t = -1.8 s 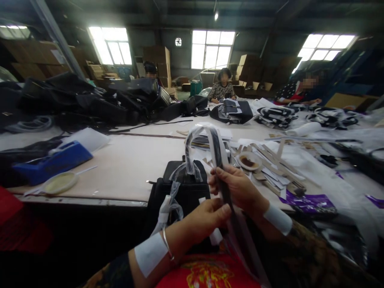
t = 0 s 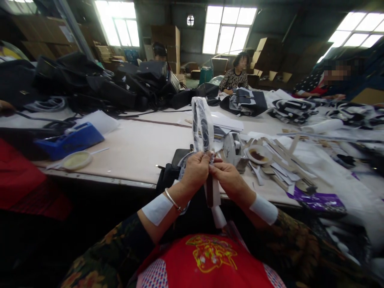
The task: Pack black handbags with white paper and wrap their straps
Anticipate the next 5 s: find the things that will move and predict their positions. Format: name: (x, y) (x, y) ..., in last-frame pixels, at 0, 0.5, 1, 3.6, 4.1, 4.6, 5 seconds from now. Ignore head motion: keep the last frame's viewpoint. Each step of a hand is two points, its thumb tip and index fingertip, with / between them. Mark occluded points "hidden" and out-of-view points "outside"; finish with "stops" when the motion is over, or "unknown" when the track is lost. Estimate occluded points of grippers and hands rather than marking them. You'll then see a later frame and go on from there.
long plastic-wrapped strap: (205, 144) (209, 164) (233, 166) hidden hidden hidden (237, 171)
white paper sheet: hidden hidden hidden hidden hidden (296, 232) (267, 192)
left hand: (212, 152)/(215, 158) (209, 123)/(214, 131) (222, 96)/(223, 102) unknown
right hand: (205, 166)/(210, 179) (215, 185)/(221, 199) (253, 229)/(249, 241) unknown

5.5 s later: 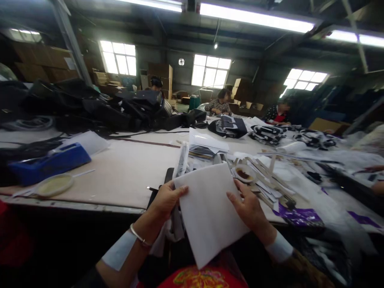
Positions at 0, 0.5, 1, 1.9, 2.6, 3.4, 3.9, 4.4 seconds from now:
long plastic-wrapped strap: (181, 164) (185, 160) (168, 171) (180, 185) (171, 179) (168, 182) (168, 184) (162, 183)
white paper sheet: (210, 212) (209, 213) (226, 197) (229, 215) (200, 227) (201, 217) (202, 211) (199, 208)
left hand: (190, 187)/(187, 184) (194, 181)/(192, 180) (170, 191)/(162, 193) (171, 239)/(170, 225) (173, 224)/(175, 215) (178, 220)/(176, 211) (174, 224)/(177, 212) (170, 222)/(169, 212)
right hand: (229, 193)/(233, 180) (226, 199)/(225, 196) (237, 195)/(236, 196) (241, 212)/(241, 212) (211, 210)/(209, 210) unknown

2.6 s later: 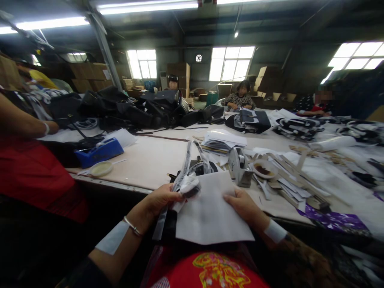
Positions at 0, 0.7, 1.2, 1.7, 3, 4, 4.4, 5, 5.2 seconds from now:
black handbag: (189, 204) (189, 204) (189, 204) (189, 204) (182, 203) (195, 195) (192, 190) (192, 200) (194, 199)
long plastic-wrapped strap: (187, 164) (185, 168) (185, 169) (180, 168) (171, 177) (181, 161) (179, 166) (183, 161) (202, 159)
white paper sheet: (213, 210) (215, 201) (216, 196) (212, 194) (201, 199) (202, 199) (199, 193) (196, 202) (195, 201)
left hand: (188, 199)/(191, 194) (193, 198)/(192, 193) (190, 201)/(192, 194) (187, 200)/(186, 193) (166, 223)/(160, 227) (179, 181)/(172, 186) (180, 182)/(175, 187) (186, 173)/(181, 177) (206, 179)/(203, 176)

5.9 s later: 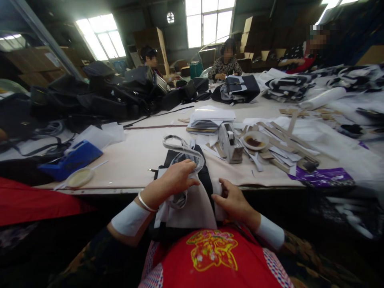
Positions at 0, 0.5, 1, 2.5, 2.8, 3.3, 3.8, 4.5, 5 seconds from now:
long plastic-wrapped strap: (186, 152) (189, 152) (190, 153) (161, 160) (163, 159) (161, 162) (164, 160) (181, 156) (223, 143)
white paper sheet: (189, 204) (189, 204) (189, 202) (185, 205) (185, 204) (184, 201) (184, 190) (189, 205) (189, 205)
small white wrapping roll: (218, 200) (239, 236) (229, 235) stops
left hand: (198, 184)/(193, 176) (204, 174)/(199, 170) (206, 176)/(203, 173) (161, 174)/(155, 178) (164, 178)/(158, 179) (160, 173)/(156, 182) (165, 168)/(159, 176) (212, 194)/(205, 173) (172, 128)/(179, 133)
right hand: (213, 197)/(215, 184) (244, 227)/(227, 209) (215, 213)/(217, 216) (187, 189)/(180, 176) (187, 189)/(179, 176) (185, 192)/(179, 175) (181, 186)/(181, 174) (197, 167)/(201, 174) (237, 158)/(226, 165)

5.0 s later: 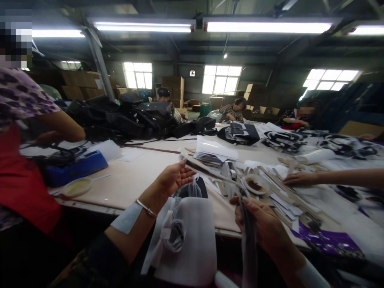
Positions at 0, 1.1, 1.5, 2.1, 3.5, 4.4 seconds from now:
long plastic-wrapped strap: (231, 182) (210, 172) (199, 173) (201, 172) (196, 178) (201, 175)
left hand: (188, 159)/(192, 164) (215, 183)/(215, 190) (207, 170)/(204, 177) (210, 178)/(206, 190) (199, 199)/(198, 208) (198, 204)/(194, 208)
right hand: (243, 199)/(232, 204) (221, 181)/(210, 187) (202, 204)/(199, 216) (205, 197)/(208, 211) (208, 210)/(196, 206) (203, 206)/(199, 209)

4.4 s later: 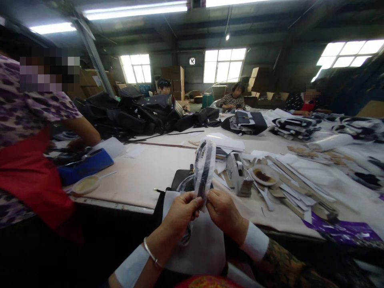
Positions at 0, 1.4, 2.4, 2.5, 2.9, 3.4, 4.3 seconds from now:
long plastic-wrapped strap: (205, 168) (207, 171) (207, 179) (207, 178) (205, 179) (205, 183) (208, 187)
left hand: (204, 198)/(200, 202) (212, 217)/(208, 210) (207, 220)/(213, 221) (210, 218)/(214, 217) (207, 210)/(214, 202) (204, 222)/(213, 218) (203, 214)/(211, 215)
right hand: (209, 200)/(205, 203) (213, 203)/(212, 208) (211, 205)/(213, 211) (206, 212)/(206, 213) (210, 215)/(207, 219) (209, 209)/(215, 216) (211, 208)/(216, 219)

